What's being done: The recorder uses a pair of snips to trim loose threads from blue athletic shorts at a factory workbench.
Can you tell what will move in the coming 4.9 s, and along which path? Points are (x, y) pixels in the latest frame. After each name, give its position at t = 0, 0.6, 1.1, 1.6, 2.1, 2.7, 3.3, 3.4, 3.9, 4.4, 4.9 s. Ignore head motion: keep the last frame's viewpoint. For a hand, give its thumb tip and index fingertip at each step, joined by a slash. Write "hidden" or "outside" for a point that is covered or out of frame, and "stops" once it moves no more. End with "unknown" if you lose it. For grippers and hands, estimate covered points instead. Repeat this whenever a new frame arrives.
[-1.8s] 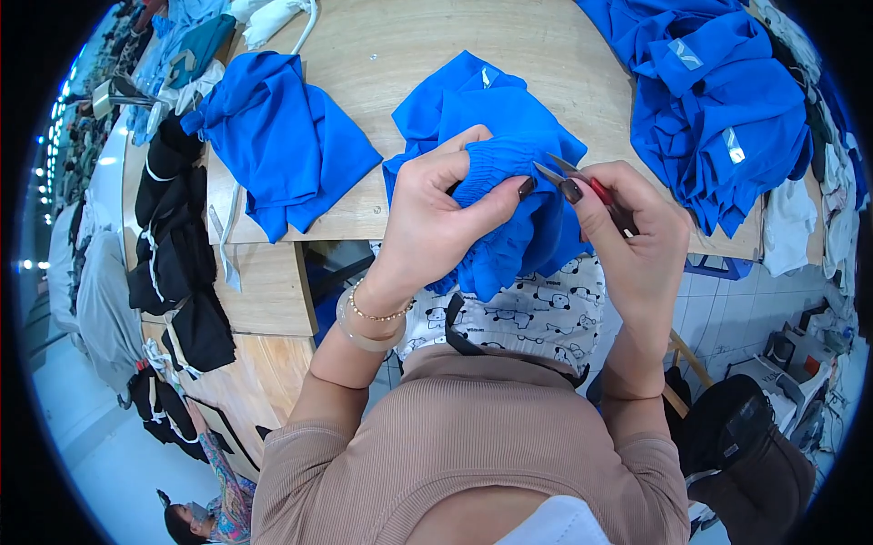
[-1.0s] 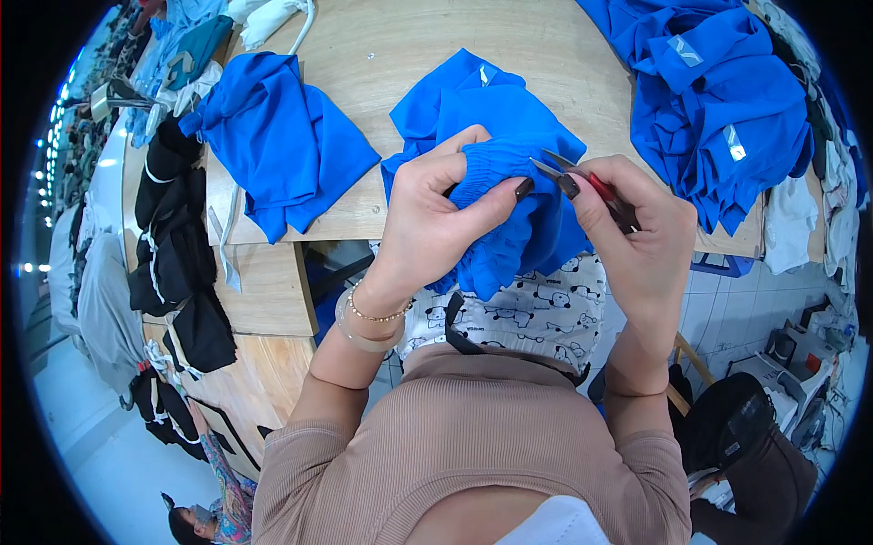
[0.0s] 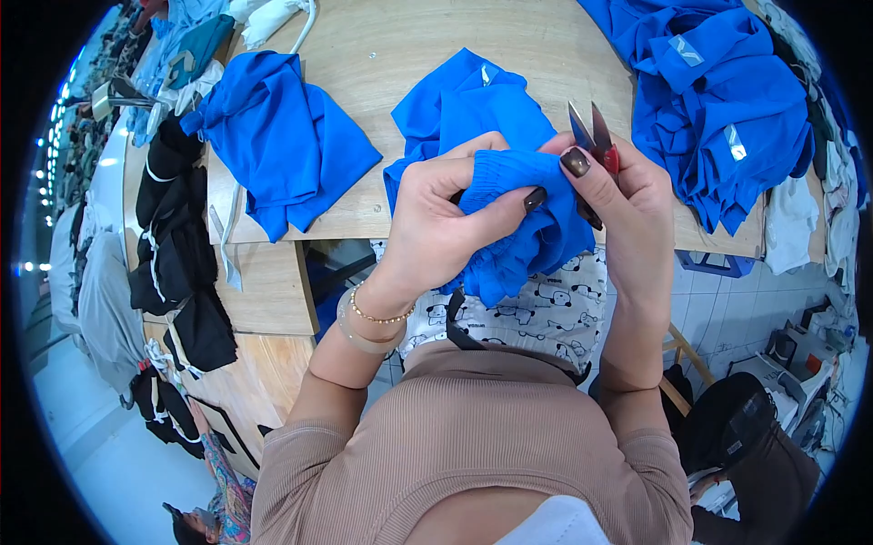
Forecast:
red-handled thread snips: (600, 153) (620, 156) (606, 175) (600, 186) (597, 197) (593, 198) (588, 195) (587, 194) stops
left hand: (526, 201)/(536, 200) (523, 202)/(533, 199) (525, 190)/(526, 197) (511, 182)/(503, 197) (512, 189)/(506, 193) (514, 178)/(507, 188) (511, 176)/(502, 188) (511, 176)/(501, 187) (504, 167)/(496, 188) (503, 160)/(488, 186) (510, 167)/(503, 175)
right hand: (564, 161)/(556, 148) (580, 143)/(588, 148) (569, 170)/(584, 166) (602, 190)/(601, 175) (580, 198)/(584, 193) (577, 199)/(582, 196) (576, 195)/(578, 197) (576, 195)/(578, 197) (569, 192)/(572, 184) (563, 193)/(562, 188) (567, 187)/(569, 186)

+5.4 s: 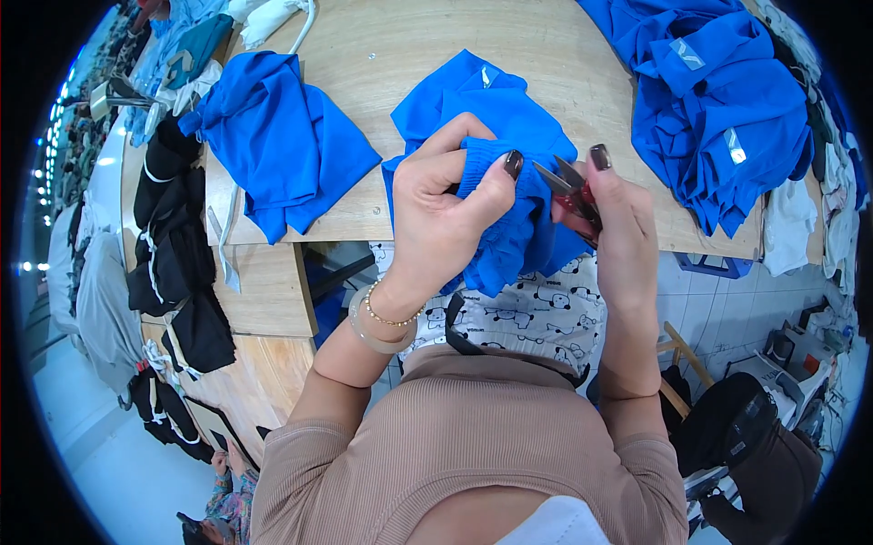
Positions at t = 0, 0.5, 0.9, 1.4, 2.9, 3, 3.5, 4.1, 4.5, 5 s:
red-handled thread snips: (576, 198) (630, 183) (604, 173) (604, 185) (609, 191) (610, 190) (606, 189) (598, 195) (595, 191) (593, 186)
left hand: (513, 169)/(503, 189) (513, 171)/(496, 192) (535, 189)/(533, 183) (533, 189)/(536, 177) (530, 192)/(536, 179) (531, 191)/(537, 179) (531, 190)/(539, 173) (527, 174)/(522, 198) (521, 166)/(510, 192) (518, 164)/(508, 189)
right hand: (604, 149)/(557, 196) (611, 181)/(599, 194) (566, 176)/(572, 177) (591, 181)/(603, 193) (588, 189)/(604, 191) (590, 186)/(606, 191) (589, 184)/(606, 189) (577, 191)/(585, 191) (579, 185)/(590, 191) (572, 186)/(578, 188)

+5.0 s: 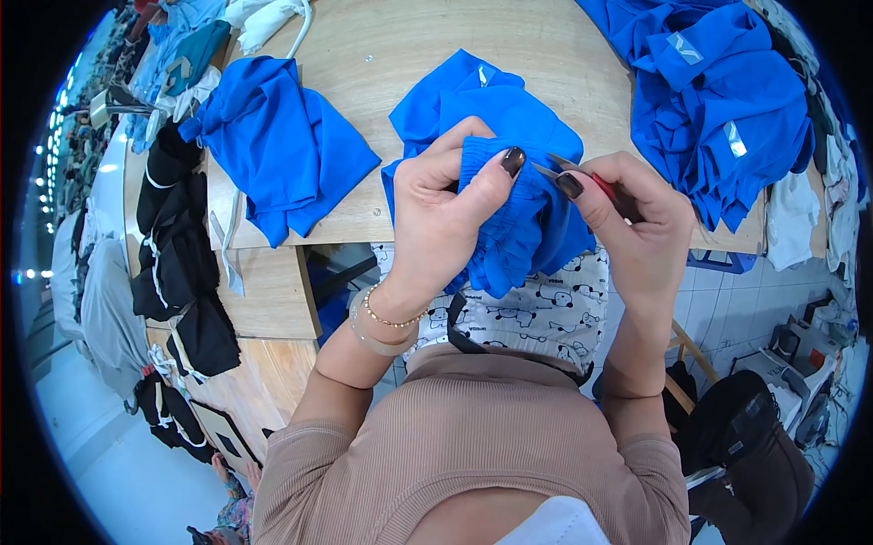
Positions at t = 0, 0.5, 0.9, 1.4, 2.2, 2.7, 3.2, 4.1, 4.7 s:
red-handled thread snips: (589, 184) (590, 178) (587, 174) (581, 171) (601, 170) (600, 170) (600, 171) (597, 176) (588, 168)
left hand: (513, 163)/(504, 188) (508, 155)/(495, 184) (509, 156)/(497, 184) (506, 153)/(501, 181) (528, 178)/(530, 166) (527, 176)/(531, 164) (526, 175)/(532, 165) (515, 159)/(515, 178) (509, 156)/(513, 178)
right hand: (569, 184)/(575, 186) (570, 176)/(575, 175) (568, 172)/(580, 177) (560, 172)/(564, 167) (580, 168)/(593, 173) unknown

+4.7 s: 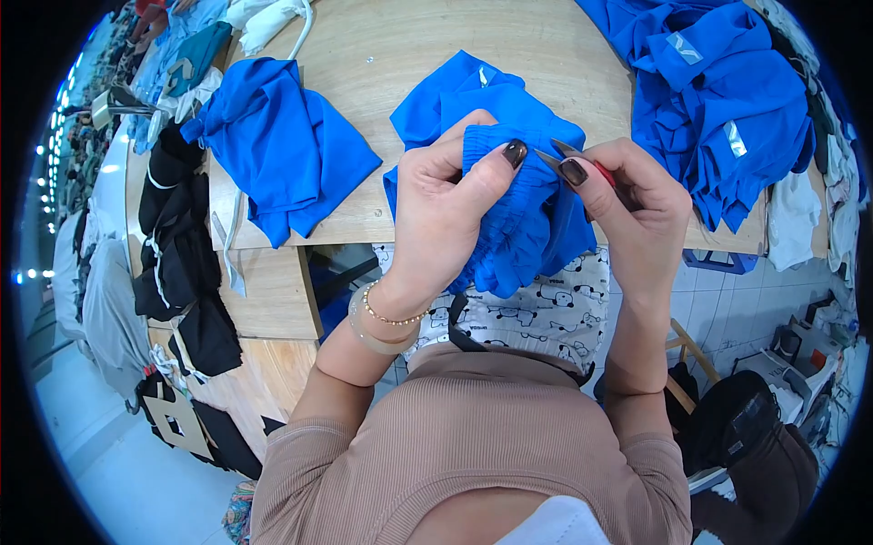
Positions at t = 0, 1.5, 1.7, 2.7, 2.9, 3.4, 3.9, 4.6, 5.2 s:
red-handled thread snips: (588, 169) (597, 179) (596, 178) (635, 162) (725, 226) (627, 153) (624, 193) (609, 195) (610, 194)
left hand: (510, 158)/(513, 180) (521, 157)/(516, 181) (520, 159)/(517, 180) (534, 150)/(535, 172) (531, 175)/(538, 162) (540, 195)/(548, 168) (538, 186)/(542, 173) (534, 188)/(538, 175) (535, 180)/(537, 179)
right hand: (568, 172)/(572, 171) (578, 176)/(592, 185) (578, 173)/(589, 182) (600, 161)/(598, 157) (784, 230)/(730, 229) (574, 160)/(576, 146) (605, 193)/(609, 183) (593, 195)/(597, 185) (590, 196)/(596, 182)

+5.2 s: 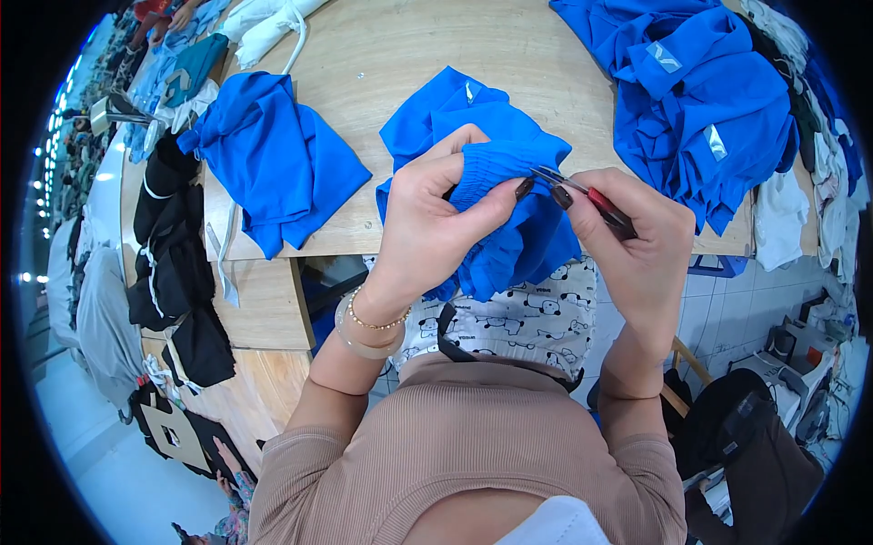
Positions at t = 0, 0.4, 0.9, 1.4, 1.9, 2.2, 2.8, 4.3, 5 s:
red-handled thread snips: (588, 199) (587, 197) (597, 192) (590, 195) (603, 194) (594, 197) (614, 193) (589, 205) (593, 202)

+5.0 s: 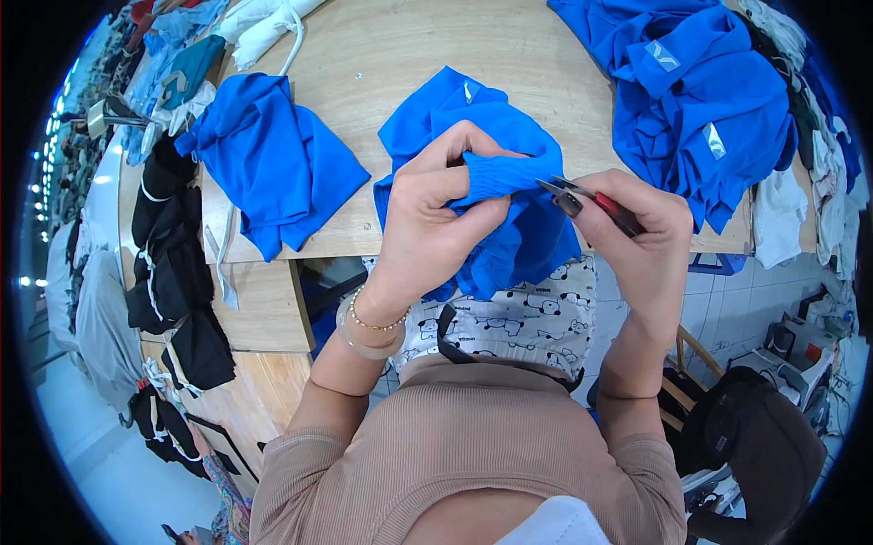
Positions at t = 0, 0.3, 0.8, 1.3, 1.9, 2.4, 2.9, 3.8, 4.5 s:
blue athletic shorts: (486, 183) (487, 184) (484, 181) (489, 180) (494, 184) (489, 187) (483, 171) (551, 163) (551, 170)
red-handled thread snips: (593, 203) (603, 204) (593, 208) (663, 166) (619, 153) (824, 226) (499, 178) (719, 103) (714, 109)
left hand: (506, 201)/(525, 178) (506, 201)/(529, 176) (510, 201)/(522, 189) (512, 190)/(519, 181) (505, 178)/(512, 165) (484, 167)/(488, 157) (438, 2)/(473, 68) (427, 79)/(431, 110) (439, 155)/(439, 64)
right hand: (573, 206)/(570, 197) (583, 204)/(584, 193) (541, 190)/(549, 163) (608, 132)/(615, 132) (565, 131)/(563, 121) (815, 199)/(814, 195) (454, 173)/(502, 140) (692, 106)/(675, 85) (697, 130)/(674, 91)

